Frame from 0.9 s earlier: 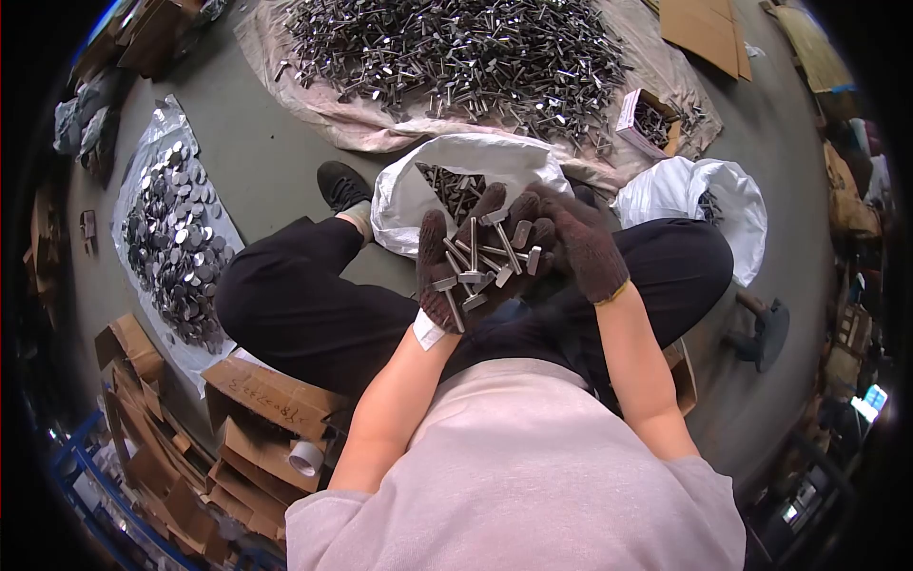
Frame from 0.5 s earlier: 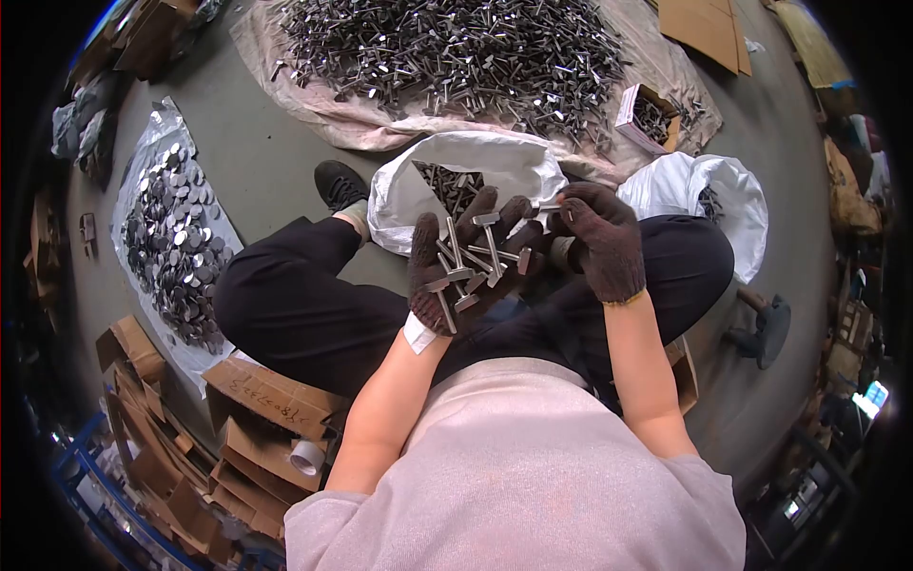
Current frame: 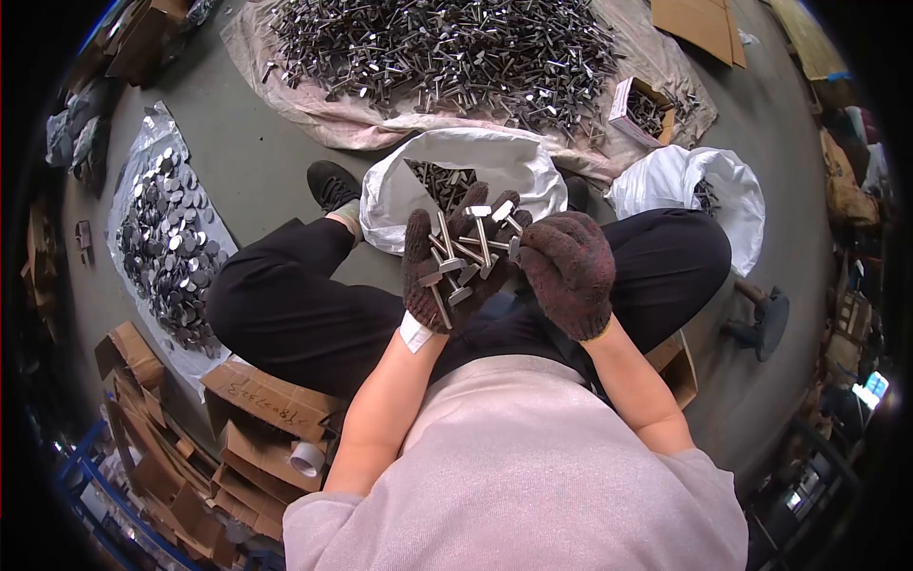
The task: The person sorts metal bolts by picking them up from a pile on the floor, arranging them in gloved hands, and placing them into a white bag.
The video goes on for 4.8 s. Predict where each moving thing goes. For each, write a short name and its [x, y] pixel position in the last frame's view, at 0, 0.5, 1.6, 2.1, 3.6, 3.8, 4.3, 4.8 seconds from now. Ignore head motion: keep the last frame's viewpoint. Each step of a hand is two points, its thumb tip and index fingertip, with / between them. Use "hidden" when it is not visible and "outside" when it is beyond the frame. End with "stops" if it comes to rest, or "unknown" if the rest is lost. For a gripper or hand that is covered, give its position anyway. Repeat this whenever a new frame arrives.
handful of metal T-bolts: [462, 257] [462, 253] [460, 249] [464, 250] [470, 248] [472, 247] [482, 257] [517, 285]
metal T-bolt: [505, 247] [500, 239] [521, 243] [535, 227] [568, 187] [595, 156] [686, 100] hidden
metal T-bolt: [511, 220] [516, 220] hidden [513, 220] [520, 225] [522, 226] [531, 237] [576, 281]
left hand: [411, 211]/[480, 185] [417, 207]/[479, 180] [428, 204]/[477, 175] [430, 206]/[480, 179] [436, 205]/[485, 180] [436, 203]/[486, 182] [449, 209]/[500, 190] [492, 226]/[552, 223]
right hand: [527, 250]/[534, 236] [549, 223]/[556, 198] [534, 270]/[545, 250] [544, 254]/[553, 236] [568, 213]/[580, 198] [593, 182]/[599, 170] [679, 101]/[694, 96] [504, 222]/[487, 228]

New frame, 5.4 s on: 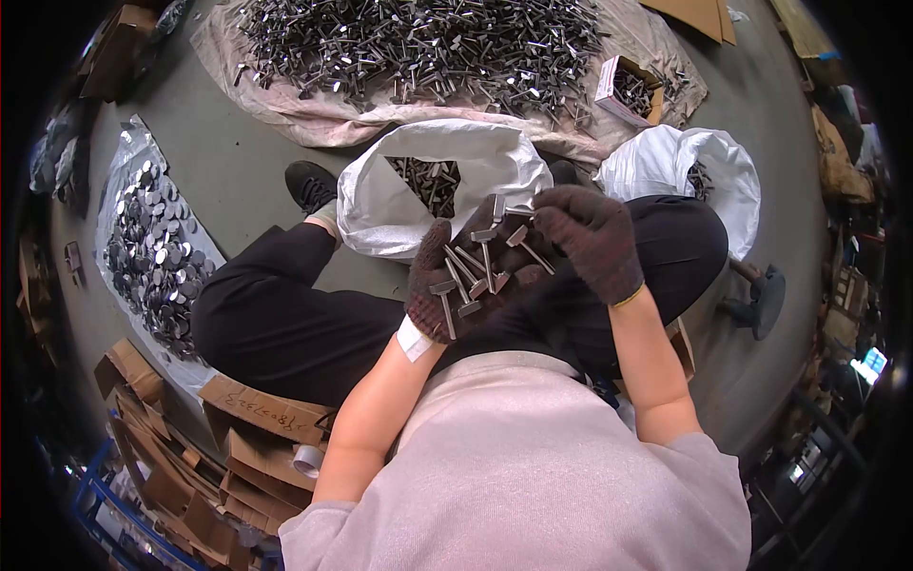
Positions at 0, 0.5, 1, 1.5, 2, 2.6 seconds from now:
handful of metal T-bolts: [476, 268] [474, 267] [501, 232] [529, 197] [521, 224] [509, 228]
left hand: [440, 219]/[499, 200] [437, 218]/[492, 197] [488, 159]/[472, 106] [392, 192]/[388, 172] [445, 208]/[463, 202] [433, 239]/[440, 219]
right hand: [542, 212]/[538, 202] [531, 228]/[535, 209] [554, 135]/[489, 116] [593, 166]/[532, 139] [574, 177]/[497, 172] [564, 179]/[488, 179]

